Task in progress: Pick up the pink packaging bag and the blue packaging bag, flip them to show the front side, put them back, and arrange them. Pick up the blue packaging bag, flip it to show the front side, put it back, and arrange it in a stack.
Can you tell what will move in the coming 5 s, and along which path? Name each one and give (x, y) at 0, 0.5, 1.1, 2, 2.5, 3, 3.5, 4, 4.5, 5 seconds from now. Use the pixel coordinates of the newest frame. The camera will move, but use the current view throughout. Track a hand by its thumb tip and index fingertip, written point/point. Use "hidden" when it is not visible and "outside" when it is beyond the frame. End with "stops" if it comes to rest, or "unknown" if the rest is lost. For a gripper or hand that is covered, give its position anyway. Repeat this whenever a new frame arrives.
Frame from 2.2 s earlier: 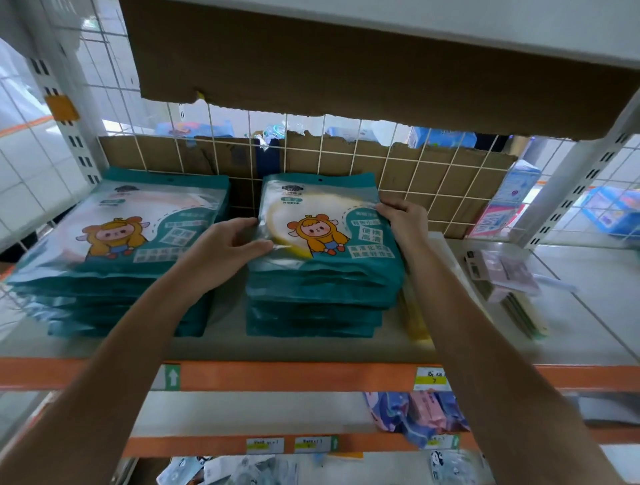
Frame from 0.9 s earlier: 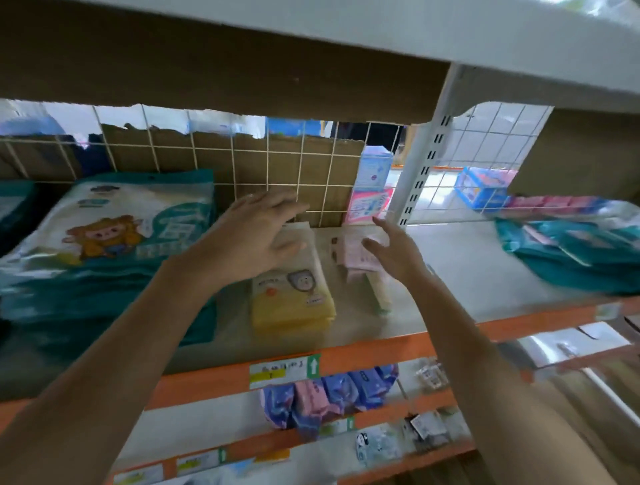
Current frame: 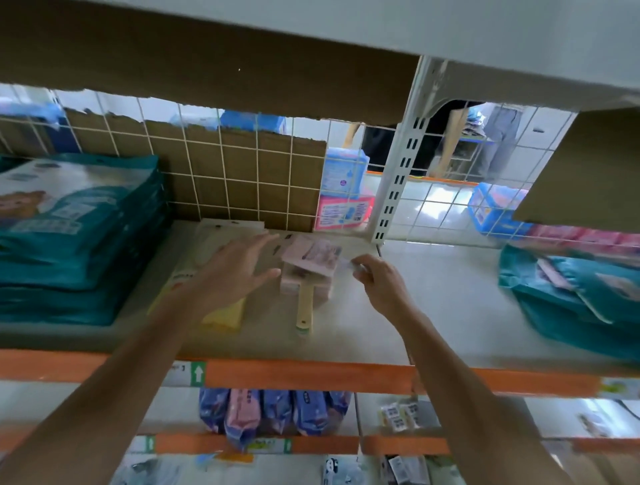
blue-handled hand mirror in pink packaging: (316, 256) (308, 206) (306, 249) (307, 268) (309, 271) (311, 270) (307, 265) (307, 265) (307, 265) hidden
left hand: (281, 268)/(278, 226) (294, 228)/(293, 221) (281, 230)/(281, 226) (285, 254)/(284, 252) (288, 255)/(288, 255) (305, 244)/(296, 222) (345, 287)/(348, 249) (414, 315)/(420, 275) (553, 345)/(544, 304) (609, 325)/(602, 288)
right hand: (358, 269)/(353, 262) (338, 253)/(322, 256) (348, 274)/(345, 273) (345, 290)/(351, 271) (345, 290)/(350, 271) (345, 290)/(351, 271) (371, 295)/(384, 266) (454, 328)/(469, 294) (589, 353)/(598, 316) outside

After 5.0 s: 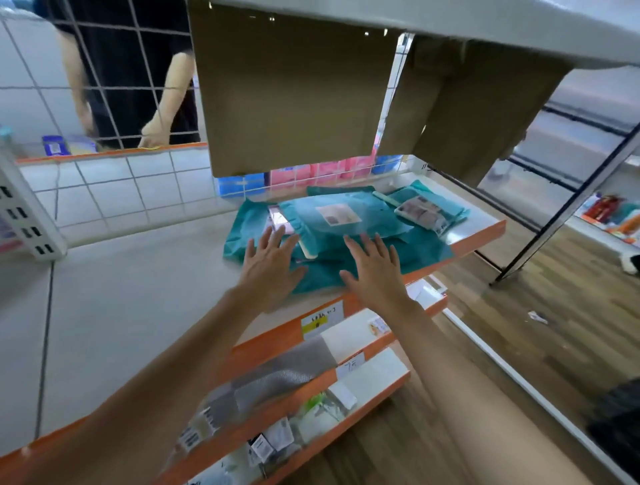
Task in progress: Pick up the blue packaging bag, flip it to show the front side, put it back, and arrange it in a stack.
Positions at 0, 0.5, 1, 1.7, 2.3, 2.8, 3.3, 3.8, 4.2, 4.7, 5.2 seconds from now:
yellow-handled hand mirror in pink packaging: (281, 222) (281, 222) (281, 222) (281, 222) (281, 222) (281, 222) (282, 221) (291, 220) (305, 216) (292, 222) (199, 254)
teal bag with cartoon sheep: (338, 220) (338, 220) (338, 220) (338, 220) (343, 221) (341, 223) (341, 225) (374, 192) (384, 184) (368, 189) (311, 194)
left hand: (307, 263)/(299, 227) (316, 236)/(298, 214) (314, 216)/(290, 206) (301, 210)/(286, 213) (308, 220)/(288, 213) (304, 220)/(284, 214) (293, 223)/(277, 214) (303, 215)/(268, 215) (317, 229)/(273, 206) (274, 229)/(265, 212) (167, 251)/(168, 238)
right hand: (340, 266)/(347, 230) (357, 248)/(356, 208) (358, 239)/(344, 213) (369, 238)/(357, 211) (371, 213)/(382, 198) (367, 217)/(379, 194) (369, 220)/(381, 210) (403, 178)/(392, 159) (405, 163)/(397, 146) (382, 162)/(369, 141) (326, 163)/(306, 142)

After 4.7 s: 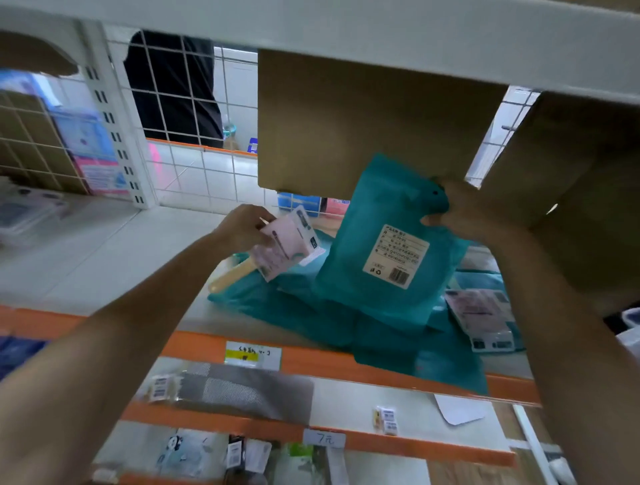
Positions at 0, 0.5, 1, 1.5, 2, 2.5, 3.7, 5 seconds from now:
yellow-handled hand mirror in pink packaging: (282, 246) (162, 230) outside outside outside (15, 204) (34, 215) (34, 215)
teal bag with cartoon sheep: (392, 247) (297, 223) (127, 210) (0, 193) (45, 165) (89, 184) outside outside
left hand: (269, 246)/(274, 228) (147, 221)/(155, 212) outside outside outside (2, 179)/(14, 183) outside outside
right hand: (418, 222)/(414, 194) (318, 197)/(305, 171) (129, 176)/(122, 148) outside (31, 124)/(26, 105) (80, 141)/(80, 128) outside outside

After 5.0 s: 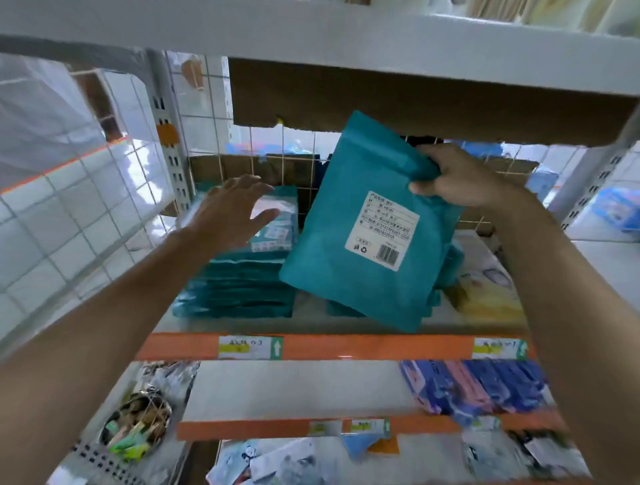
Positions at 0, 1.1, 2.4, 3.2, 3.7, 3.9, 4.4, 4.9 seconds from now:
teal bag with cartoon sheep: (375, 223) (311, 220) (297, 169) (260, 184) (261, 194) (253, 201) (249, 221) (250, 225)
left hand: (277, 205)/(272, 182) (264, 202)/(271, 199) (245, 169)/(240, 168) (232, 200)/(214, 186) (187, 202)/(189, 184) (195, 220)/(192, 192) (199, 232)/(189, 212) (199, 247)/(202, 210)
right hand: (406, 188)/(395, 170) (381, 183)/(369, 149) (328, 123)/(341, 105) (304, 209)/(321, 174) (298, 209)/(310, 180) (285, 206)/(294, 185) (276, 227)/(297, 204) (275, 230)/(300, 210)

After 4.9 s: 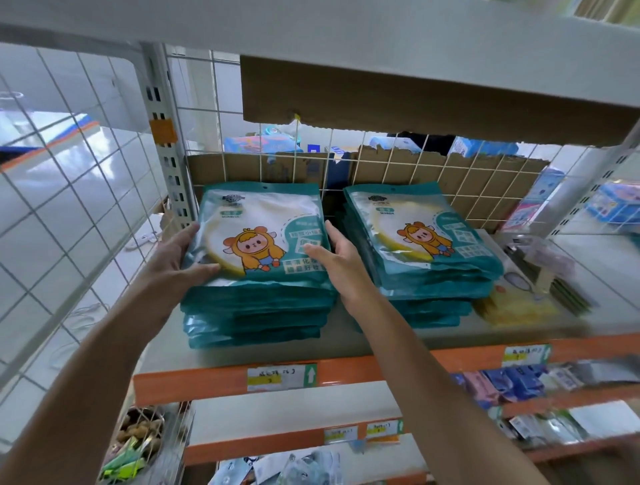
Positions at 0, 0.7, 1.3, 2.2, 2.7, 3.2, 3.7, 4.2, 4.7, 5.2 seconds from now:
yellow-handled hand mirror in pink packaging: (550, 261) (550, 261) (550, 261) (550, 261) (550, 261) (564, 261) (579, 236) (594, 219) (594, 220) (553, 252)
left hand: (221, 271)/(218, 224) (248, 227)/(235, 174) (481, 245)/(442, 195) (571, 264)/(559, 222) (570, 269)/(559, 234) (554, 276)/(534, 259) (556, 253)/(548, 244) (568, 243)/(581, 243) (586, 251)/(593, 248) (507, 255)/(486, 236)
right hand: (302, 245)/(323, 219) (338, 208)/(352, 171) (490, 237)/(500, 198) (562, 258)/(564, 226) (580, 250)/(579, 219) (584, 253)/(576, 222) (601, 239)/(591, 210) (609, 230)/(613, 217) (600, 233)/(595, 227) (573, 255)/(558, 253)

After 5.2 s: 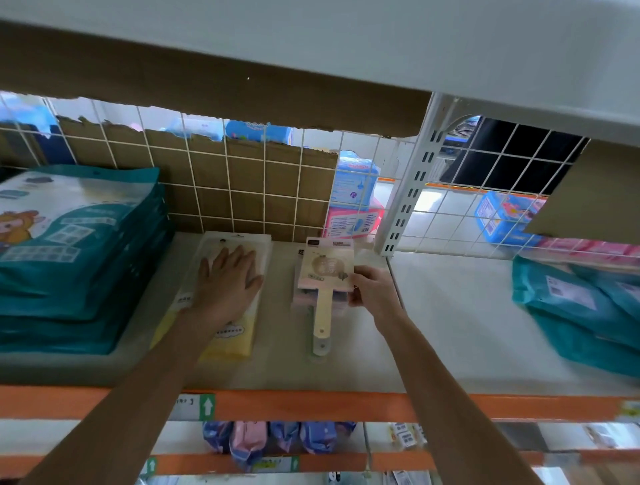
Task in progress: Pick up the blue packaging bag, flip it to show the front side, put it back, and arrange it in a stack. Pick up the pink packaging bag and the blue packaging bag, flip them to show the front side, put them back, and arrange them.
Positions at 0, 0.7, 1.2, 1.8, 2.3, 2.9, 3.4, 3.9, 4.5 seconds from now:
left hand: (260, 269)/(251, 242) (261, 270)/(252, 242) (261, 271)/(252, 243) (261, 273)/(253, 245) (279, 274)/(277, 246) (476, 328)/(469, 293) (536, 335)/(522, 294) (579, 321)/(561, 289) outside/(613, 288)
right hand: (351, 277)/(340, 273) (348, 281)/(335, 279) (348, 282)/(338, 278) (358, 278)/(371, 254) (394, 308)/(403, 267) (536, 349)/(545, 305) (584, 349)/(591, 311) (634, 322)/outside outside

